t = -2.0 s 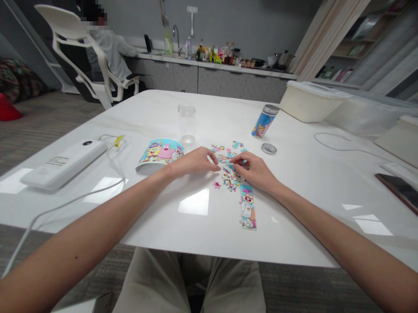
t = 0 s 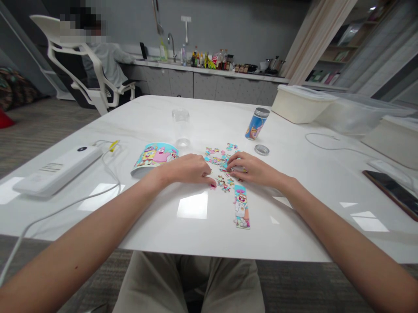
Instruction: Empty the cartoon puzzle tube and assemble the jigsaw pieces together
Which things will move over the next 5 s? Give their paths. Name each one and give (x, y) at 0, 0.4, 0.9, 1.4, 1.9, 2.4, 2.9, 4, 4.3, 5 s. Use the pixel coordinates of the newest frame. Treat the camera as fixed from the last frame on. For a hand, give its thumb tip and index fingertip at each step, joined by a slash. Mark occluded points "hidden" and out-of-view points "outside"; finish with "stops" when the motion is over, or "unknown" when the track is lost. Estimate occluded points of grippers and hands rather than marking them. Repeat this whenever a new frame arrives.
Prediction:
left hand: (214, 185)/(197, 181) (218, 187)/(200, 185) (219, 186)/(217, 177) (218, 180)/(219, 178) (222, 186)/(223, 185) (216, 176)/(222, 175) (222, 182)/(221, 180) (219, 174)/(219, 171) stops
right hand: (231, 174)/(226, 174) (230, 180)/(225, 175) (231, 176)/(226, 173) (232, 174)/(226, 172) (233, 170)/(227, 172) (236, 168)/(230, 169) (241, 164)/(238, 166) (237, 158)/(230, 152) (235, 157)/(228, 151) (231, 152)/(227, 150)

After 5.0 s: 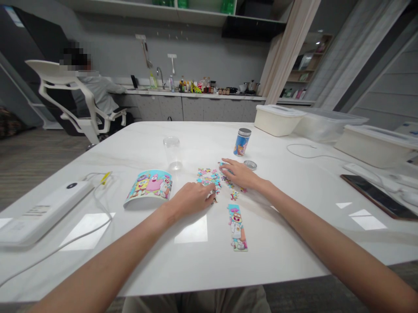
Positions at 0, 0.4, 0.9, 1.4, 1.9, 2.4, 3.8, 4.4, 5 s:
turquoise jigsaw piece: hidden hidden (218, 178) (219, 180) (229, 192) (231, 206) stops
left hand: (212, 195)/(213, 192) (212, 193)/(212, 190) (218, 178)/(217, 185) (218, 178)/(215, 182) (223, 196)/(227, 198) (225, 202)/(226, 205) (226, 209)/(222, 210) stops
right hand: (223, 171)/(219, 168) (225, 169)/(220, 168) (220, 183)/(221, 184) (216, 187)/(220, 181) (228, 192)/(236, 195) (241, 211)/(245, 212) (241, 214)/(246, 211) stops

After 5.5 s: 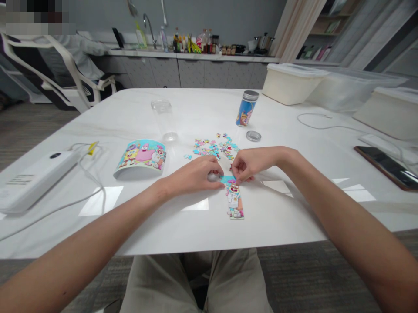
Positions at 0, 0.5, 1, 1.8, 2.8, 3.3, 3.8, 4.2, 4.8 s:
turquoise jigsaw piece: (225, 179) (226, 180) (226, 178) (224, 164) (226, 178) (228, 179) (229, 179) (225, 180) (225, 179)
left hand: (223, 185)/(222, 180) (221, 182)/(222, 180) (224, 175)/(221, 175) (225, 168)/(220, 169) (218, 176)/(222, 177) (224, 180)/(225, 182) (224, 181)/(227, 183) (224, 185)/(228, 180) (221, 186)/(228, 186)
right hand: (238, 185)/(244, 183) (229, 185)/(241, 183) (230, 186)/(240, 184) (224, 165)/(233, 171) (234, 185)/(243, 183) (233, 185)/(243, 183) (232, 186)/(242, 183) (230, 166)/(242, 169) (234, 160)/(242, 161)

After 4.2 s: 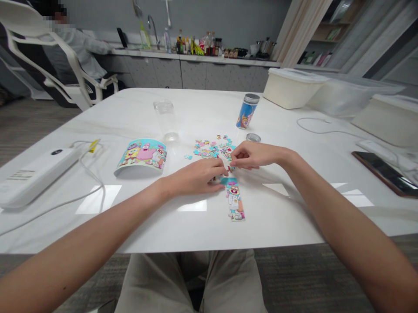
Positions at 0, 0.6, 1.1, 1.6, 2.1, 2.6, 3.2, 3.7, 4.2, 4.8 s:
pink jigsaw piece: hidden hidden hidden hidden hidden (226, 161) (236, 132) (240, 125) (239, 125) (234, 139)
left hand: (223, 186)/(228, 181) (221, 187)/(227, 187) (215, 167)/(191, 165) (221, 161)/(192, 160) (206, 169)/(200, 179) (203, 170)/(199, 179) (203, 171)/(198, 180) (209, 172)/(198, 182) (209, 174)/(198, 184) (190, 160)/(188, 168)
right hand: (230, 167)/(242, 171) (234, 161)/(242, 163) (229, 163)/(242, 162) (226, 167)/(239, 162) (226, 164)/(232, 163) (226, 165)/(226, 163) (232, 135)/(241, 135) (239, 126)/(241, 128) (238, 128)/(239, 129) (232, 142)/(235, 140)

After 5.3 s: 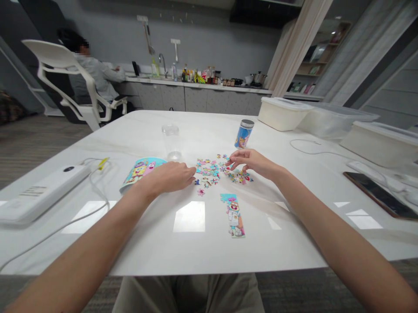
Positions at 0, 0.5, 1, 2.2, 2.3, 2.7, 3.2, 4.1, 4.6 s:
pink jigsaw piece: (228, 164) (230, 163) (231, 163) (228, 163) (228, 163) (228, 164) (235, 152) (218, 174) (219, 169)
pink and blue jigsaw piece: hidden hidden hidden hidden hidden hidden (199, 168) (215, 172) (217, 167)
left hand: (190, 177)/(187, 176) (184, 174)/(183, 177) (182, 173)/(179, 176) (200, 171)/(198, 169) (200, 168)/(198, 166) (199, 168)/(199, 167) (201, 167)/(200, 167) (223, 169)/(213, 174) (222, 167)/(214, 171)
right hand: (230, 160)/(230, 162) (230, 165)/(230, 165) (230, 165)/(232, 163) (232, 166)/(229, 167) (232, 166)/(229, 167) (232, 168)/(228, 168) (238, 155)/(235, 153) (218, 176)/(216, 176) (219, 172)/(220, 171)

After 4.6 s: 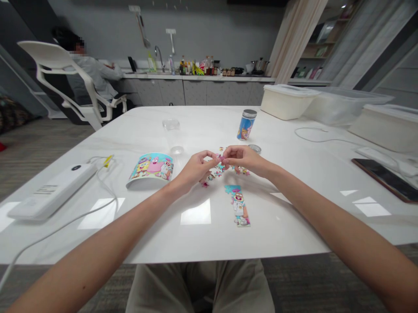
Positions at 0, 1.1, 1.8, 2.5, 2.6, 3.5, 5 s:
pink jigsaw piece: (222, 161) (225, 165) (227, 169) (225, 164) (224, 166) (229, 146) (237, 154)
pink and blue jigsaw piece: (219, 159) (221, 162) (223, 170) (221, 166) (221, 166) (210, 160) hidden
left hand: (225, 159)/(217, 163) (225, 164)/(220, 169) (231, 172)/(224, 178) (221, 165)/(218, 171) (223, 165)/(218, 170) (207, 165)/(205, 166) (193, 173)/(197, 170)
right hand: (222, 164)/(223, 162) (225, 165)/(226, 166) (224, 169)/(225, 166) (225, 163)/(225, 165) (225, 168)/(222, 168) (231, 148)/(229, 148) (240, 155)/(236, 156)

